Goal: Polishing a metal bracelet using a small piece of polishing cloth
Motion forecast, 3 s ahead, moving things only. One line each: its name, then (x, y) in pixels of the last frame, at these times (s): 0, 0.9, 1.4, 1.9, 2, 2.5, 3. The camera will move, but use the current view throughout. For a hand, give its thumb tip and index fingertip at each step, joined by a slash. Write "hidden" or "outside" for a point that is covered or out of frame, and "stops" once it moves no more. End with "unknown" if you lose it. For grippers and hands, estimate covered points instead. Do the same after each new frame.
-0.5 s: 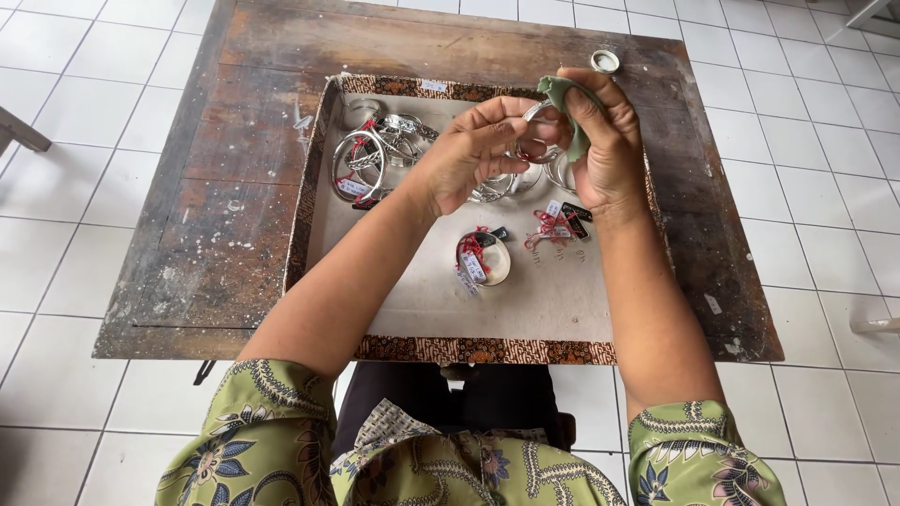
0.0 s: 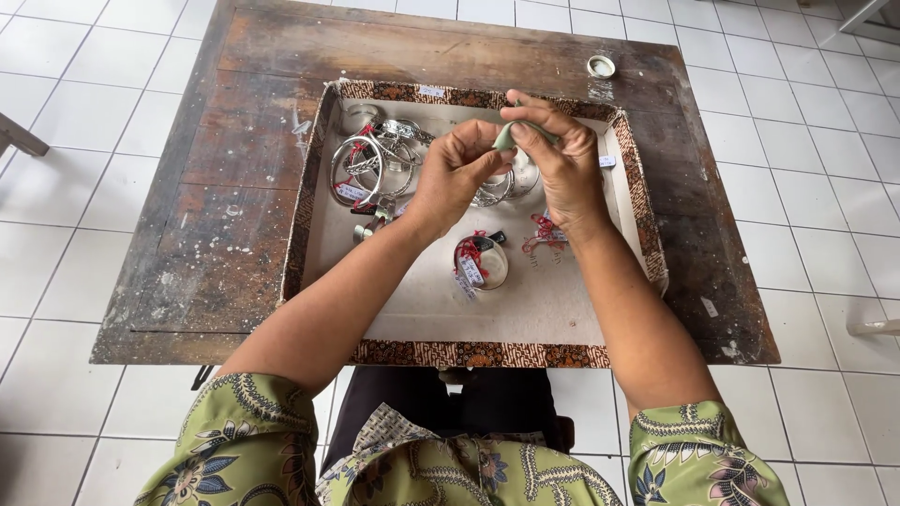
silver metal bracelet: (508, 145) (508, 153) (511, 137) (512, 142) (503, 144) (513, 130) (506, 111)
small green polishing cloth: (517, 134) (522, 135) (530, 121) (523, 116) (506, 131) (540, 111) (522, 139)
right hand: (514, 127)/(508, 114) (512, 134)/(503, 122) (546, 111)/(525, 103) (522, 126)/(523, 109) (504, 142)/(509, 124) (532, 115)/(534, 102) (526, 119)/(520, 117)

